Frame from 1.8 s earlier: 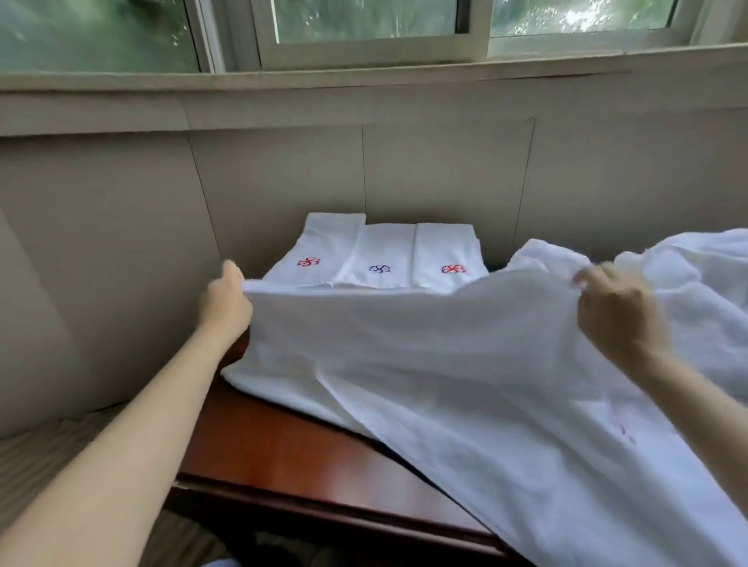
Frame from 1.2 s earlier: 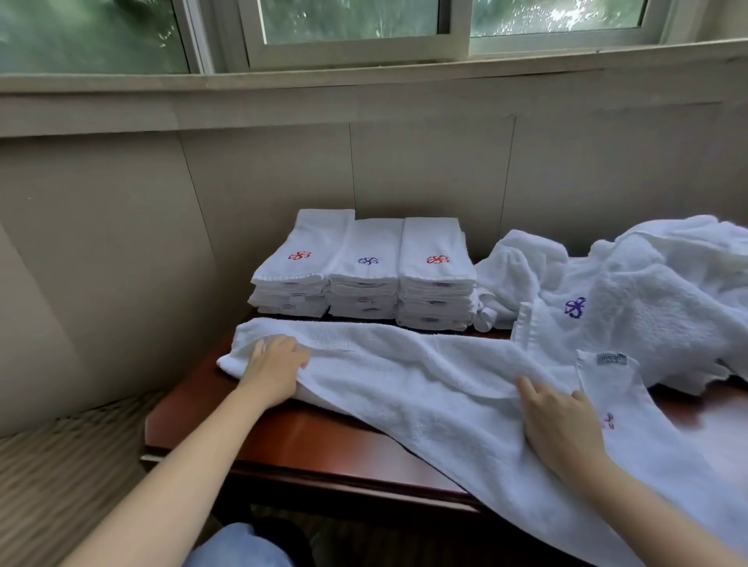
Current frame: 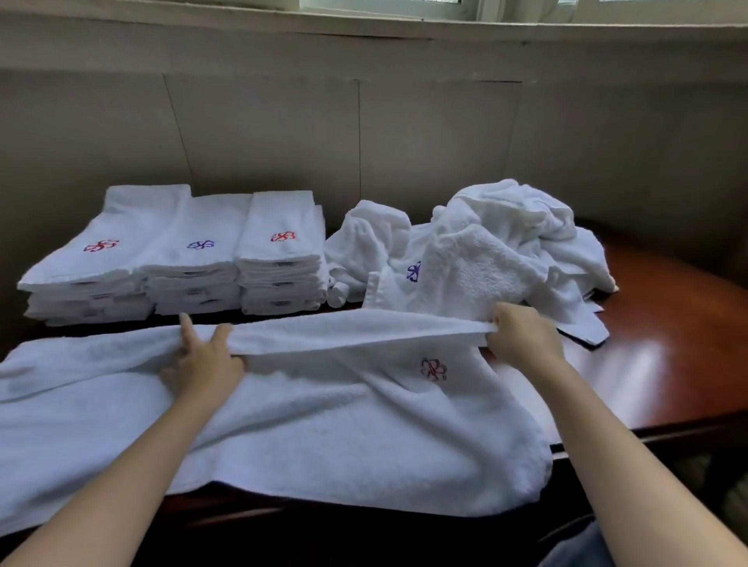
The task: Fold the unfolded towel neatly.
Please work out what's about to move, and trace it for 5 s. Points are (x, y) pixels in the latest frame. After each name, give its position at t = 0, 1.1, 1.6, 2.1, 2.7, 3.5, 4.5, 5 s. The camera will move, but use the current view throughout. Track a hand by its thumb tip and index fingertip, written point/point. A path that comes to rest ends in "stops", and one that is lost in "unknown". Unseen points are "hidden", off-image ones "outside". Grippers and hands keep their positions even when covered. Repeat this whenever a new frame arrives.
white towel with red flower emblem: (286, 409) (308, 412) (310, 419) (301, 425) (287, 434) (283, 437) (298, 418) (314, 413)
left hand: (233, 356)/(230, 328) (295, 352)/(279, 325) (272, 422)/(258, 369) (72, 373)/(27, 379) (55, 370)/outside (25, 383)/(19, 350) (186, 368)/(168, 349) (196, 346)/(182, 335)
right hand: (501, 330)/(499, 327) (516, 295)/(512, 279) (523, 335)/(519, 302) (250, 360)/(262, 352) (221, 364)/(226, 358) (190, 403)/(204, 359) (317, 375)/(313, 346) (408, 365)/(398, 334)

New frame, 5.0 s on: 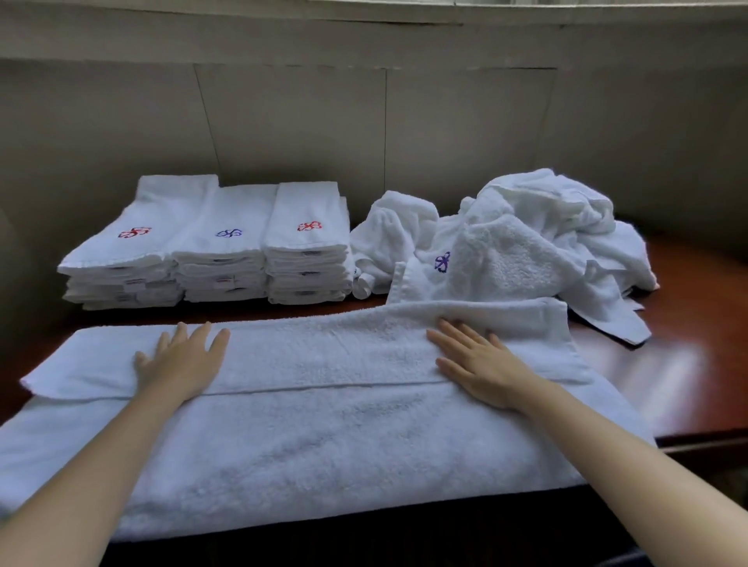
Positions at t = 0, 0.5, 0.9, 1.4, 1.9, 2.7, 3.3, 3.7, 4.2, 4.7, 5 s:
white towel with red flower emblem: (339, 403) (342, 408) (328, 411) (306, 351) (335, 370) (334, 388) (317, 379) (350, 388) (346, 389) (362, 387) (356, 387)
left hand: (224, 332)/(210, 321) (222, 369)/(226, 345) (201, 522)/(219, 463) (42, 324)/(51, 320) (78, 330)/(64, 330) (426, 354)/(413, 355) (414, 340)/(403, 334) (323, 330)/(333, 334) (167, 340)/(179, 329) (173, 323)/(152, 297) (124, 345)/(64, 355)
right hand: (436, 359)/(426, 327) (481, 368)/(478, 344) (406, 520)/(379, 460) (433, 315)/(443, 320) (411, 332)/(440, 345) (607, 384)/(603, 391) (584, 363)/(580, 344) (371, 344)/(365, 336) (265, 345)/(273, 332) (265, 344)/(263, 336) (222, 374)/(228, 342)

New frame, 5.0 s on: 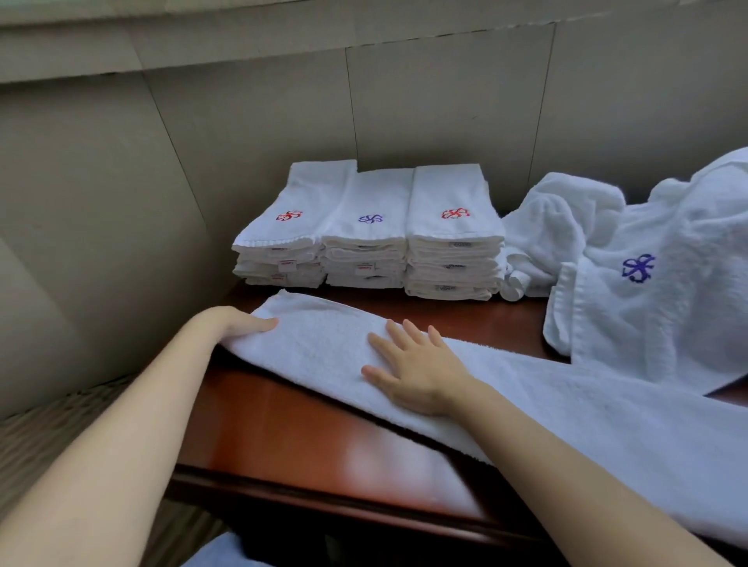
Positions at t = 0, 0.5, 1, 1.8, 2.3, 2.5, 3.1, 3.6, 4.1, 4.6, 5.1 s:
white towel with red flower emblem: (503, 403) (583, 440) (599, 426) (700, 443) (706, 450) (710, 451) outside (568, 416) (562, 402) (569, 409) (582, 425)
left hand: (278, 321)/(232, 322) (577, 354)/(553, 307) (446, 323)/(429, 311) (536, 371)/(521, 377) (544, 366)/(522, 377) (555, 356)/(543, 371) (649, 402)/(644, 358) (472, 374)/(463, 372) (426, 335)/(429, 347) (424, 347)/(398, 352) (423, 351)/(408, 365)
right hand: (366, 366)/(369, 331) (595, 267)/(525, 305) (646, 365)/(624, 344) outside outside outside outside (741, 399)/(740, 387) outside (745, 423)/outside (587, 489)/(580, 384)

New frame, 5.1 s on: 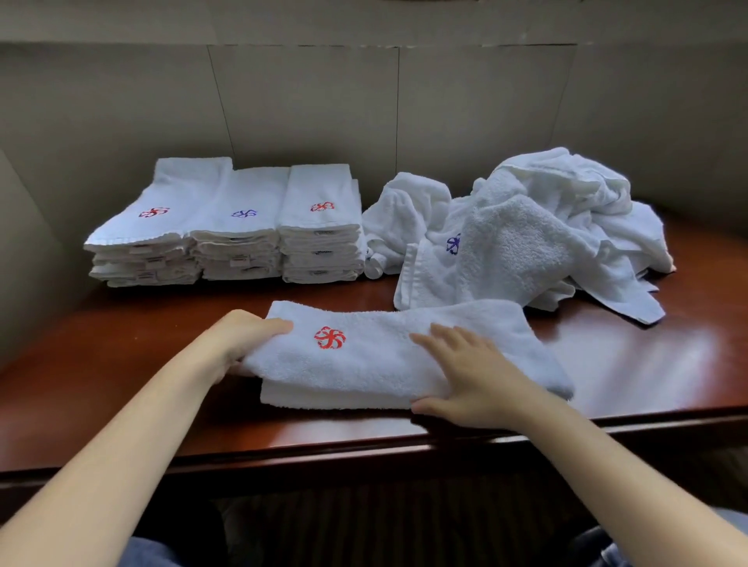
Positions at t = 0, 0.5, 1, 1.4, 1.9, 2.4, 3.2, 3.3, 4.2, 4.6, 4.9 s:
white towel with red flower emblem: (403, 357) (407, 358) (396, 350) (402, 352) (404, 355) (397, 356) (418, 353) (418, 353) (410, 409) (421, 432) (432, 447)
left hand: (291, 324)/(280, 339) (306, 344)/(306, 351) (297, 330)/(297, 344) (300, 339)/(294, 350) (294, 342)/(281, 340) (294, 341)/(270, 324) (319, 347)/(325, 311) (351, 355)/(343, 324) (349, 387)/(335, 382) (416, 384)/(448, 336) (403, 411)/(442, 365)
right hand: (410, 403)/(408, 330) (474, 378)/(434, 331) (539, 380)/(518, 309) (551, 379)/(541, 312) (436, 344)/(445, 308) (492, 322)/(510, 288) (394, 387)/(347, 348) (394, 388)/(342, 355) (509, 370)/(515, 342) (465, 424)/(496, 376) (479, 432)/(509, 364)

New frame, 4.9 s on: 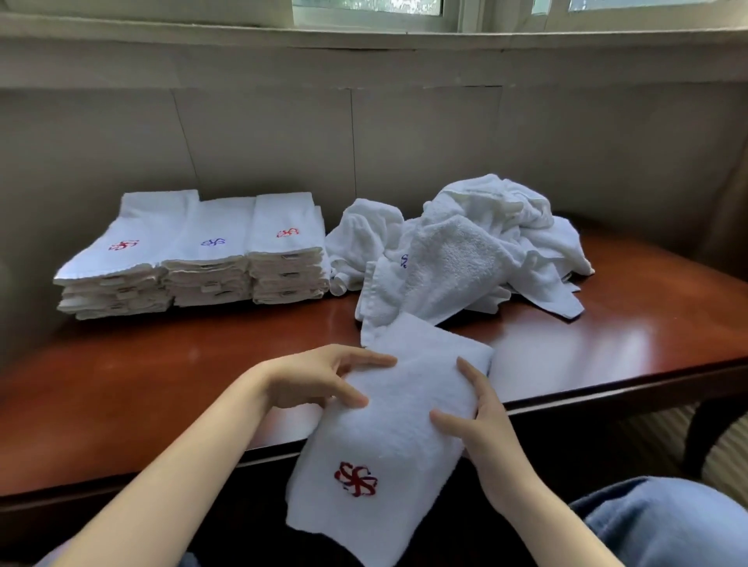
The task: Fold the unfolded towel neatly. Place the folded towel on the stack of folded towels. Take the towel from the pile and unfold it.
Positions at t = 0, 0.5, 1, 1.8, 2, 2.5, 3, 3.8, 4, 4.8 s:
white towel with red flower emblem: (392, 433) (242, 320) (194, 204) (220, 226) (219, 226) (215, 213) stops
white towel with purple flower emblem: (438, 269) (438, 269) (438, 269) (438, 269) (438, 269) (438, 269) (438, 269) (428, 294) (431, 295) (395, 352)
left hand: (365, 404)/(397, 363) (203, 278)/(222, 236) (164, 169)/(170, 189) (185, 223)/(190, 211) (181, 224)/(183, 218) (199, 238)/(198, 229) (273, 259)/(276, 250) (410, 297)/(422, 290) (400, 315)/(416, 317) (315, 362)/(314, 365)
right hand: (429, 416)/(451, 357) (305, 276)/(293, 197) (230, 183)/(236, 158) (250, 213)/(247, 200) (248, 215)/(244, 203) (224, 240)/(228, 243) (381, 270)/(374, 269) (487, 294)/(479, 275) (456, 300)/(435, 267) (364, 387)/(339, 353)

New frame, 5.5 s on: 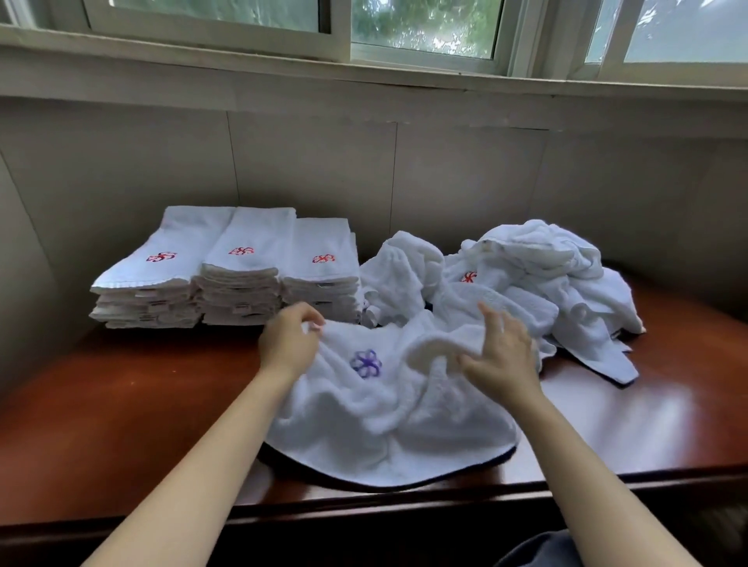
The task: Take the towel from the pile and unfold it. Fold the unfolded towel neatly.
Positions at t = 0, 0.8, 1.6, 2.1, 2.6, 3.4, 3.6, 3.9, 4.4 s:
white towel with purple flower emblem: (397, 397) (323, 420) (337, 339) (402, 358) (361, 439) (363, 462) (370, 463) (357, 441) (339, 441)
left hand: (312, 327)/(321, 325) (338, 377)/(351, 369) (220, 214)/(233, 209) (238, 442)/(231, 434) (226, 403)/(216, 398) (186, 380)/(183, 376) (174, 366)/(179, 368) (144, 349)/(157, 341) (117, 385)/(143, 356)
right hand: (462, 357)/(481, 304) (402, 426)/(376, 389) (476, 273)/(481, 273) (514, 446)/(508, 424) (389, 378)/(404, 384) (425, 361)/(420, 336) (428, 363)/(429, 357) (452, 336)/(444, 322) (424, 374)/(414, 359)

